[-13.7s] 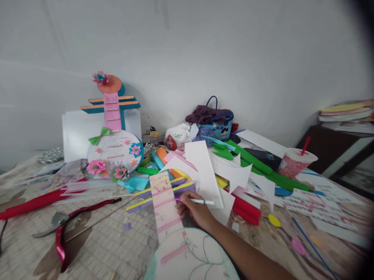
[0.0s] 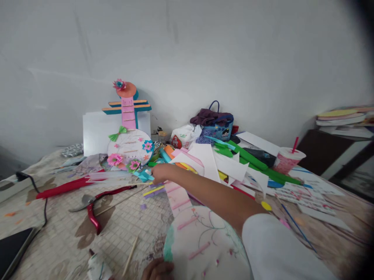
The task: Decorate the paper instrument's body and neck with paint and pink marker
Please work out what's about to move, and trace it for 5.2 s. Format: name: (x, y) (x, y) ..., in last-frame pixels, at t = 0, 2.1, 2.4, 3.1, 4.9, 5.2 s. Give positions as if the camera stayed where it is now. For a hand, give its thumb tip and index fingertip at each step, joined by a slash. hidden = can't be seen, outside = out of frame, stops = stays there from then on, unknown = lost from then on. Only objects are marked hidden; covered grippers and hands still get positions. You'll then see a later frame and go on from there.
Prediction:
pink marker with white barrel: hidden (220, 188) (224, 203) (212, 202) (189, 171) (189, 172)
white marker cap: hidden hidden (165, 269) (164, 250) hidden hidden
right hand: (155, 185)/(155, 182) (232, 182)/(222, 188) (225, 201)/(222, 203) (212, 195)/(208, 198) (179, 172)/(178, 175) (180, 171)/(178, 174)

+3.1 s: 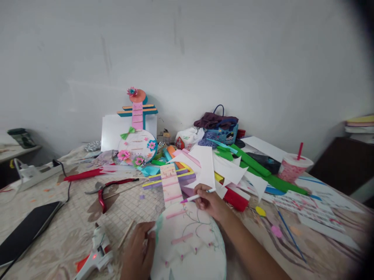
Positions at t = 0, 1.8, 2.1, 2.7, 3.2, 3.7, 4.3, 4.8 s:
pink marker with white barrel: (198, 196) (185, 169) (184, 170) (183, 170) stops
white marker cap: (151, 230) hidden hidden hidden hidden hidden hidden (64, 233)
left hand: (153, 235)/(153, 227) (158, 236)/(163, 228) (158, 235)/(163, 229) (158, 235)/(163, 228) (159, 235)/(163, 228) (158, 235)/(163, 228) (159, 234)/(163, 227) (71, 230)/(72, 235)
right hand: (198, 189)/(196, 193) (176, 169)/(175, 172) (176, 168)/(175, 171) (174, 171)/(173, 174) (174, 171)/(172, 174) (174, 171)/(173, 174) (169, 173)/(170, 174) (171, 171)/(172, 174)

